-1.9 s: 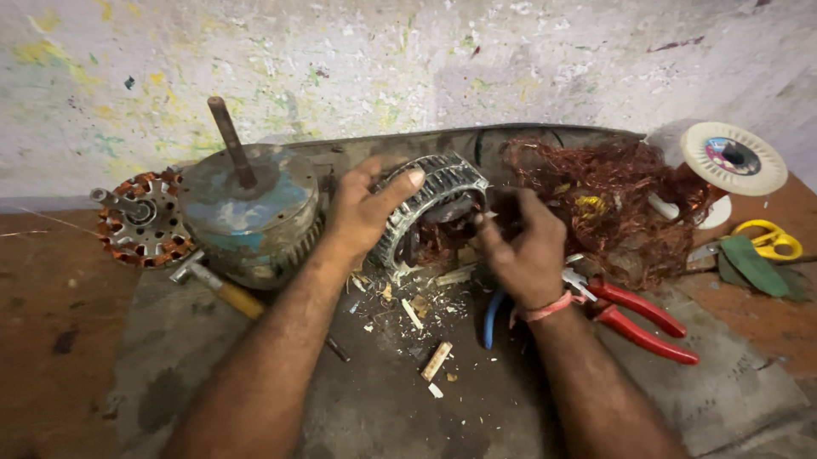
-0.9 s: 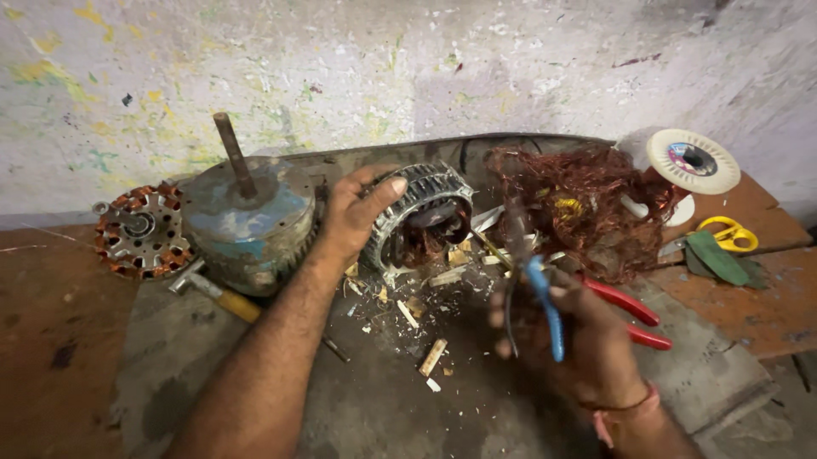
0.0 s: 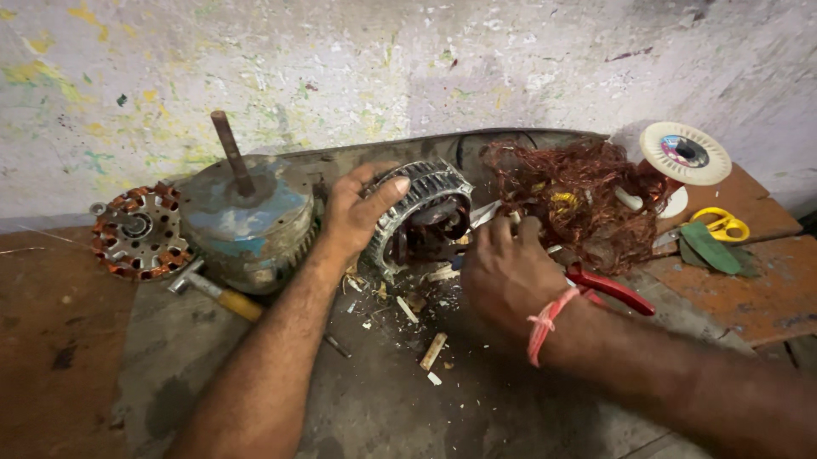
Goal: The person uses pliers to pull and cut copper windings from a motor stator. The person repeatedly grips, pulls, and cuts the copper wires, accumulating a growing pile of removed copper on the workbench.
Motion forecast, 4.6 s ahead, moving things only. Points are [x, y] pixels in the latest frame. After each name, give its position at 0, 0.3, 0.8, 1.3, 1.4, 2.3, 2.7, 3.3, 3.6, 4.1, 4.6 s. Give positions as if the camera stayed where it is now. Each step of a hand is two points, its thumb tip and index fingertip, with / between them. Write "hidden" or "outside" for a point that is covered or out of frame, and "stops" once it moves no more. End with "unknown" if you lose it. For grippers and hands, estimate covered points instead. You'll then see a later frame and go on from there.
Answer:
blue-handled pliers: [460, 261] [453, 264] [468, 271] [464, 263] [464, 265] [463, 267] [462, 268] [462, 276] [462, 279] [462, 285] [468, 270]
left hand: [402, 189]/[399, 171] [403, 190]/[400, 171] [402, 191]/[404, 172] [403, 189]/[399, 170] [399, 193]/[400, 174] [405, 193]/[404, 173] [407, 194]/[407, 174] [403, 200]/[405, 176] [401, 205]/[407, 176] [399, 206]/[407, 176] [408, 198]/[407, 168]
right hand: [485, 297]/[482, 256] [483, 299]/[499, 279] [467, 300]/[478, 293] [458, 286]/[466, 274] [464, 292]/[470, 281] [486, 325]/[501, 292] [474, 300]/[496, 290] [467, 304]/[477, 272] [465, 315]/[473, 301] [459, 315]/[477, 315] [464, 292]/[476, 295]

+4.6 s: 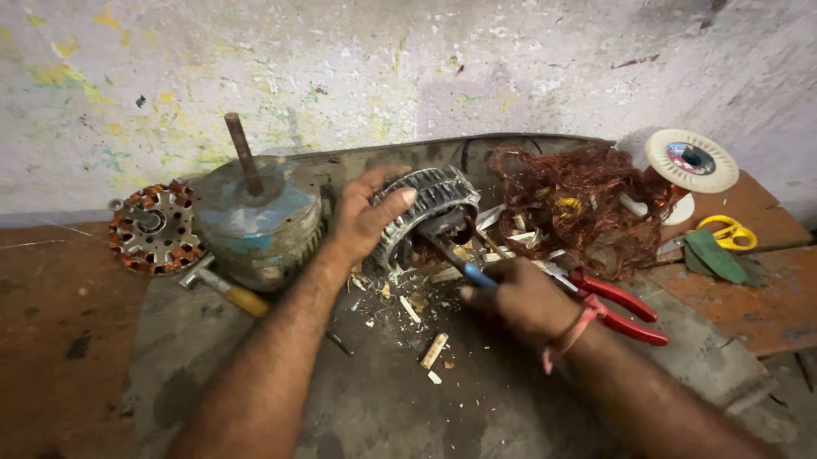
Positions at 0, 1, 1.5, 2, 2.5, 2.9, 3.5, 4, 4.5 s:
blue-handled pliers: [467, 270] [441, 292] [440, 294] [441, 295] [422, 272] [423, 270] [426, 269] [426, 257] [430, 251]
left hand: [408, 199]/[408, 169] [401, 195]/[402, 173] [405, 196]/[406, 172] [404, 196]/[404, 174] [399, 196]/[402, 175] [387, 183]/[393, 171] [398, 190]/[399, 176] [432, 220]/[405, 168] [429, 234]/[415, 175]
right hand: [463, 293]/[475, 296] [441, 319]/[435, 331] [454, 320]/[433, 330] [449, 325]/[439, 330] [429, 304]/[446, 299] [443, 276]/[426, 285] [447, 310]/[456, 300] [427, 263]/[418, 272] [444, 243]/[419, 251]

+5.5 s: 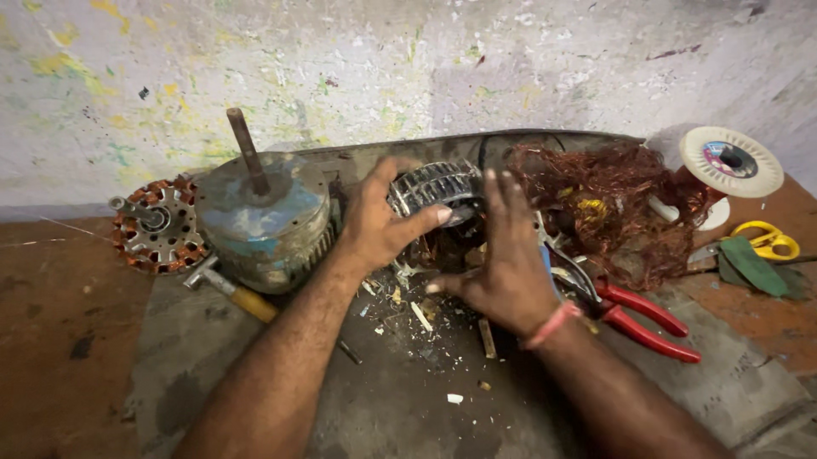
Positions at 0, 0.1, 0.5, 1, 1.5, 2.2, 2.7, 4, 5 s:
left hand: [444, 214]/[422, 171] [442, 210]/[421, 173] [445, 211]/[424, 170] [448, 211]/[427, 168] [461, 212]/[424, 167] [458, 221]/[426, 167] [472, 225]/[437, 169] [432, 210]/[433, 202] [445, 221]/[412, 152]
right hand: [431, 289]/[497, 174] [423, 286]/[491, 170] [426, 273]/[492, 179] [431, 266]/[505, 172] [436, 250]/[512, 169] [450, 241]/[504, 170] [451, 243]/[515, 166] [442, 248]/[487, 190] [486, 220]/[489, 203]

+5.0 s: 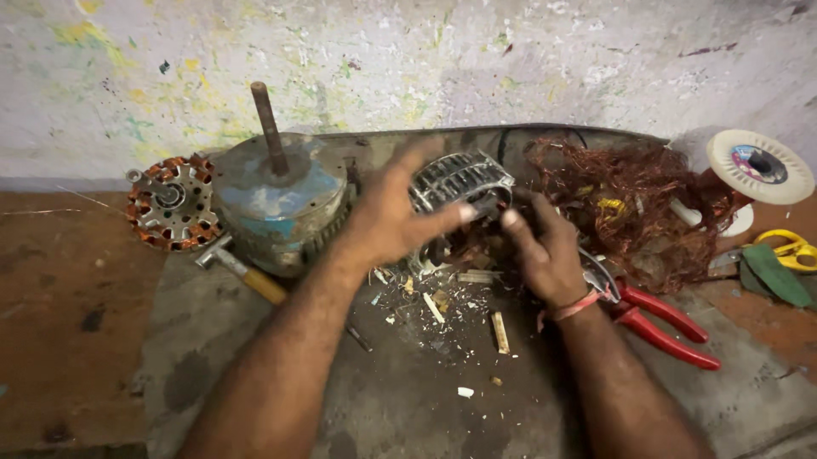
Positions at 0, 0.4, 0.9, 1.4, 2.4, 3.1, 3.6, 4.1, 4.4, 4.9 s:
ribbed metal motor stator: [458, 204] [463, 212] [459, 214] [463, 211] [469, 209] [472, 219] [473, 221] [474, 217] stops
blue-handled pliers: [594, 270] [594, 270] [566, 257] [529, 294] hidden [479, 288] [482, 294] [493, 286] [506, 297] [510, 301]
left hand: [470, 214]/[438, 142] [471, 228]/[456, 155] [465, 230]/[454, 155] [476, 232]/[452, 155] [478, 237]/[458, 158] [478, 252]/[474, 169] [478, 252]/[471, 168] [479, 253]/[476, 168] [479, 251]/[474, 168] [473, 235]/[463, 161]
right hand: [509, 216]/[512, 199] [547, 231]/[573, 234] [550, 272]/[578, 266] [558, 316]/[556, 298] [509, 302]/[515, 269] [504, 318]/[520, 312] [513, 319]/[523, 303] [519, 315]/[529, 306] [506, 325]/[513, 312] [505, 324]/[513, 311]

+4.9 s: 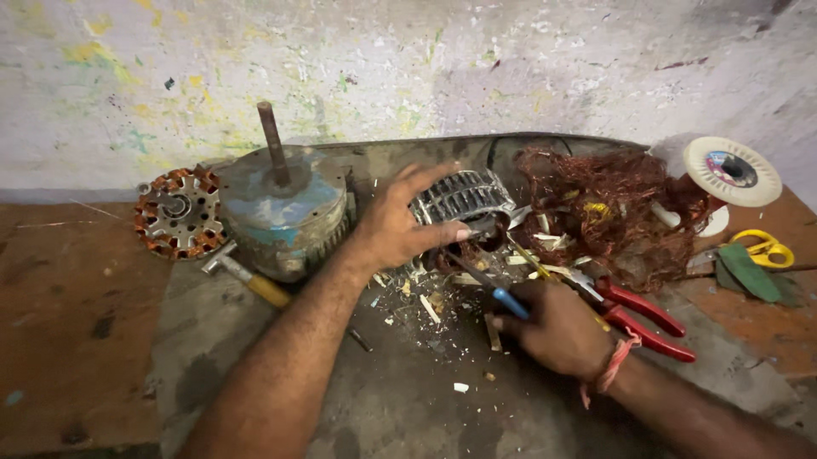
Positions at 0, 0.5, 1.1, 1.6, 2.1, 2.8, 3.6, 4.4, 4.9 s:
ribbed metal motor stator: [460, 217] [457, 214] [457, 217] [457, 216] [458, 218] [438, 204] [451, 211] stops
blue-handled pliers: [498, 295] [492, 323] [475, 315] [478, 308] [476, 314] [469, 295] [464, 273] stops
left hand: [464, 237]/[453, 168] [467, 235]/[446, 164] [467, 238]/[448, 168] [467, 239]/[450, 165] [465, 240]/[449, 169] [445, 196]/[422, 155] [461, 218]/[442, 161] [457, 217]/[438, 160] [462, 220]/[437, 167]
right hand: [496, 320]/[504, 309] [496, 340]/[474, 344] [509, 313]/[456, 334] [518, 307]/[466, 334] [515, 310]/[464, 336] [497, 314]/[461, 317] [478, 307]/[477, 308] [482, 315]/[468, 316] [499, 322]/[503, 304]

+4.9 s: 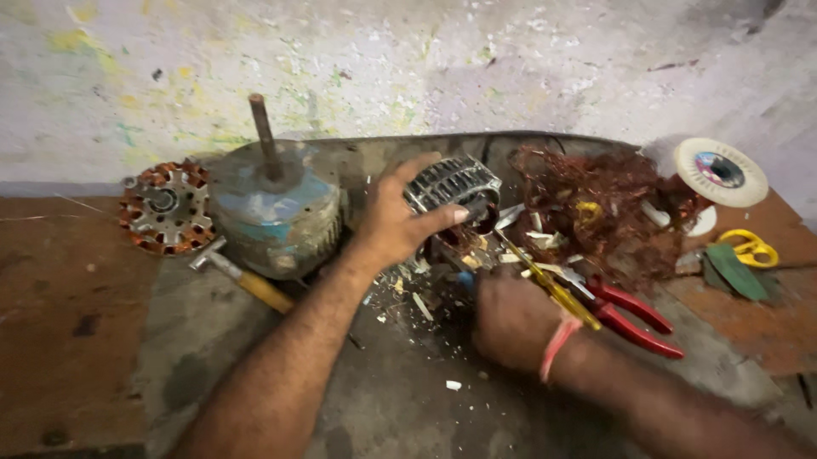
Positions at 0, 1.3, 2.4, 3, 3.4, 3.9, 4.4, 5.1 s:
ribbed metal motor stator: [451, 207] [450, 212] [450, 215] [445, 207] [450, 209] [451, 207] [435, 199] [451, 206]
blue-handled pliers: [463, 275] [466, 264] [453, 259] [444, 258] [460, 257] [449, 256] [436, 253] [517, 273]
left hand: [460, 217]/[436, 164] [446, 223]/[443, 166] [454, 222]/[440, 168] [445, 200]/[429, 157] [456, 215]/[438, 162] [457, 211]/[435, 164] [435, 183]/[414, 161] [458, 208]/[434, 160]
right hand: [495, 321]/[499, 303] [476, 264]/[464, 276] [455, 271]/[448, 279] [444, 271]/[430, 274] [478, 295]/[472, 290] [433, 271]/[430, 266] [425, 267]/[418, 265] [514, 295]/[550, 258]

